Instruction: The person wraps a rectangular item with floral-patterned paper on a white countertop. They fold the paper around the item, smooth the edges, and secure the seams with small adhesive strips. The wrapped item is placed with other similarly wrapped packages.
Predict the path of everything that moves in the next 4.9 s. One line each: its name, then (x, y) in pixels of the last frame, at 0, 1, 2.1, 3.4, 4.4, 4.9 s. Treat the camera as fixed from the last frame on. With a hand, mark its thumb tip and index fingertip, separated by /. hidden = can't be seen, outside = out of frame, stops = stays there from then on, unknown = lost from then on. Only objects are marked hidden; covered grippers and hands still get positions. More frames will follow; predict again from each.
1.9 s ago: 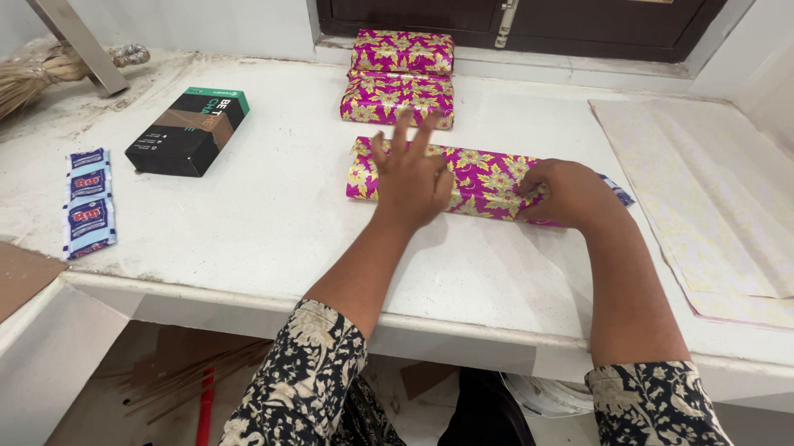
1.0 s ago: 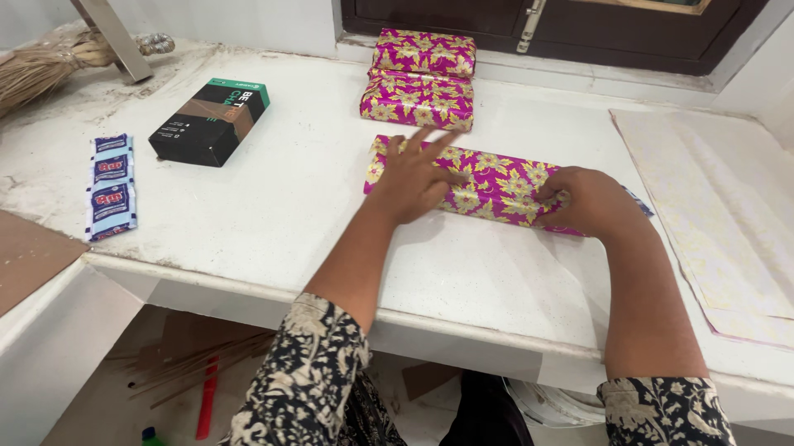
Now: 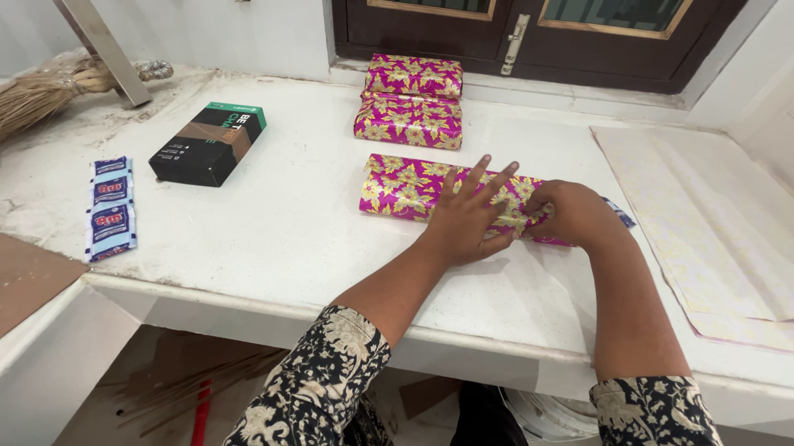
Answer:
small blue sachet piece: (620, 213) (620, 213) (620, 213) (620, 213) (620, 213) (599, 209)
left hand: (512, 235)/(496, 212) (457, 191)/(403, 192) (506, 223)/(470, 201) (499, 216)/(483, 197) (489, 237)/(504, 173) (487, 238)/(502, 179)
right hand: (531, 237)/(530, 210) (531, 239)/(529, 212) (531, 241)/(530, 213) (534, 240)/(532, 213) (535, 233)/(534, 215) (590, 225)/(612, 222)

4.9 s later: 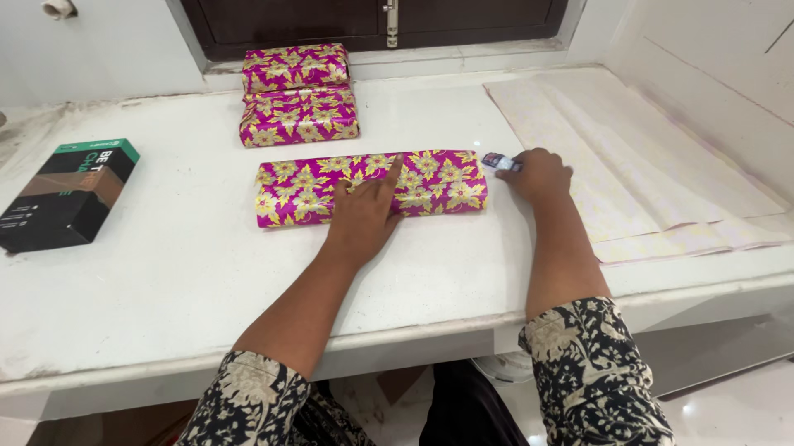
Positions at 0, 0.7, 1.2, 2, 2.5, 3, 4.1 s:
small blue sachet piece: (501, 162) (537, 104) (526, 99) (505, 113) (487, 131) (482, 135) (449, 167)
right hand: (498, 180)/(516, 171) (502, 125)/(512, 91) (495, 124)/(493, 101) (482, 129)/(477, 120) (468, 129)/(464, 127) (466, 141)/(469, 137) (447, 180)/(454, 170)

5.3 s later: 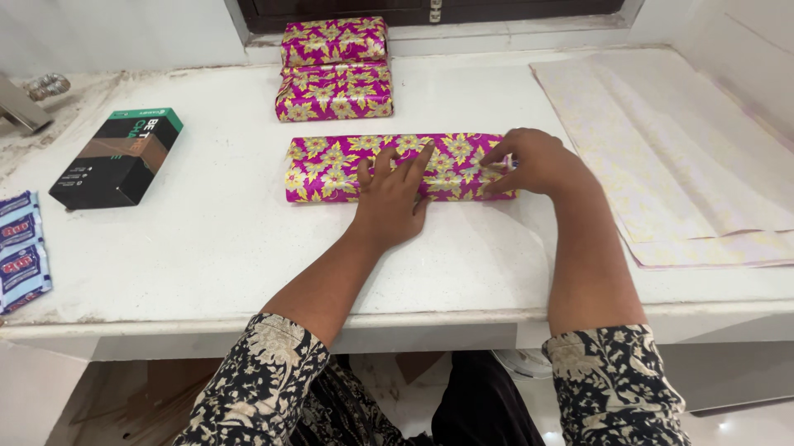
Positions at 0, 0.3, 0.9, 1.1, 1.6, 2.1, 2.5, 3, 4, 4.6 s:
left hand: (424, 201)/(426, 147) (424, 202)/(426, 146) (464, 202)/(472, 160) (473, 195)/(478, 166) (470, 195)/(463, 173) (463, 187)/(447, 161) (466, 197)/(465, 161) (489, 192)/(491, 173) (440, 160)/(441, 173) (444, 159)/(450, 173)
right hand: (488, 198)/(487, 163) (481, 209)/(470, 163) (481, 202)/(476, 166) (486, 205)/(477, 163) (489, 209)/(479, 165) (492, 210)/(478, 160) (496, 212)/(481, 160) (497, 216)/(480, 146) stops

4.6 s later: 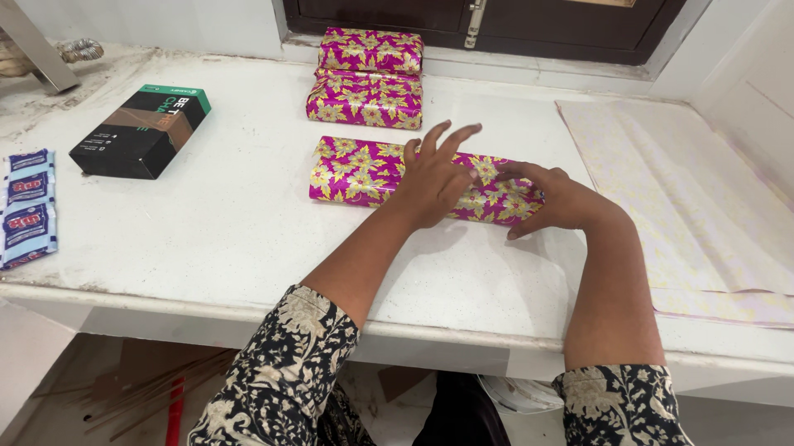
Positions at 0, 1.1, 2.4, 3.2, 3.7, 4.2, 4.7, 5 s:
left hand: (469, 177)/(471, 192) (448, 167)/(450, 187) (418, 150)/(425, 140) (399, 154)/(404, 150) (352, 147)/(354, 173) (349, 142)/(359, 155) (411, 167)/(406, 174) (374, 148)/(356, 170)

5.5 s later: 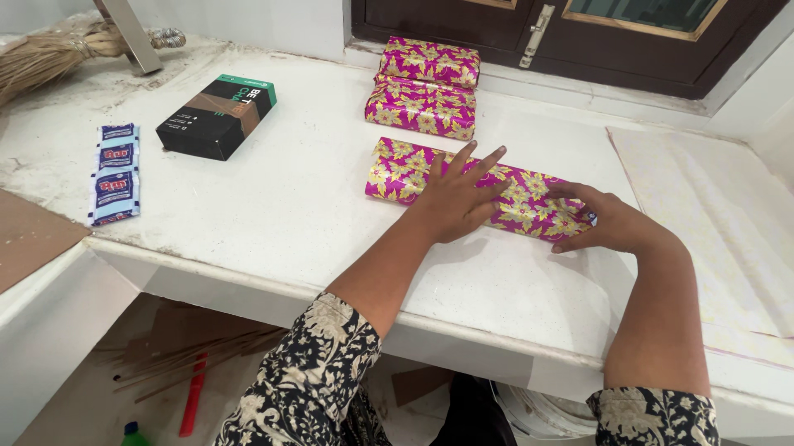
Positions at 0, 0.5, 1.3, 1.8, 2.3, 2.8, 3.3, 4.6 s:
long package in magenta floral paper: (476, 191) (477, 190) (478, 192) (480, 192) (480, 193) (482, 194) (475, 192) (492, 199)
small blue sachet piece: (591, 218) (589, 217) (590, 218) (592, 217) (593, 218) (595, 220) (589, 214) (620, 216)
left hand: (493, 209)/(505, 190) (498, 217)/(473, 210) (481, 186)/(473, 201) (448, 166)/(459, 170) (417, 158)/(421, 178) (421, 166)/(412, 185) (454, 223)/(482, 171) (475, 182)/(451, 140)
right hand: (553, 251)/(552, 187) (552, 250)/(549, 187) (553, 252)/(551, 189) (554, 252)/(553, 188) (556, 253)/(553, 189) (558, 254)/(554, 191) (572, 230)/(555, 194) (535, 212)/(587, 173)

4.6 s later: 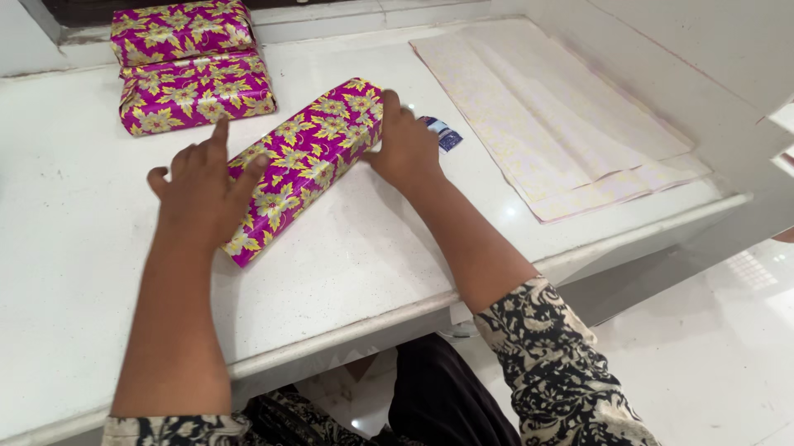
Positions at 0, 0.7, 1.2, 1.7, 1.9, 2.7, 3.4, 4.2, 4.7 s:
long package in magenta floral paper: (304, 166) (290, 159) (312, 160) (328, 152) stops
left hand: (269, 158)/(221, 118) (232, 138)/(210, 134) (235, 131)/(222, 136) (284, 158)/(246, 129) (308, 170)/(270, 114) (326, 171)/(279, 115) (317, 165)/(286, 123) (326, 178)/(302, 121) (341, 199)/(329, 136)
right hand: (356, 160)/(386, 99) (307, 158)/(339, 94) (317, 127)/(353, 103) (350, 115)/(367, 95) (337, 122)/(335, 99) (324, 141)/(344, 150) (333, 139)/(345, 141) (337, 149)/(335, 125) (346, 152)/(350, 139)

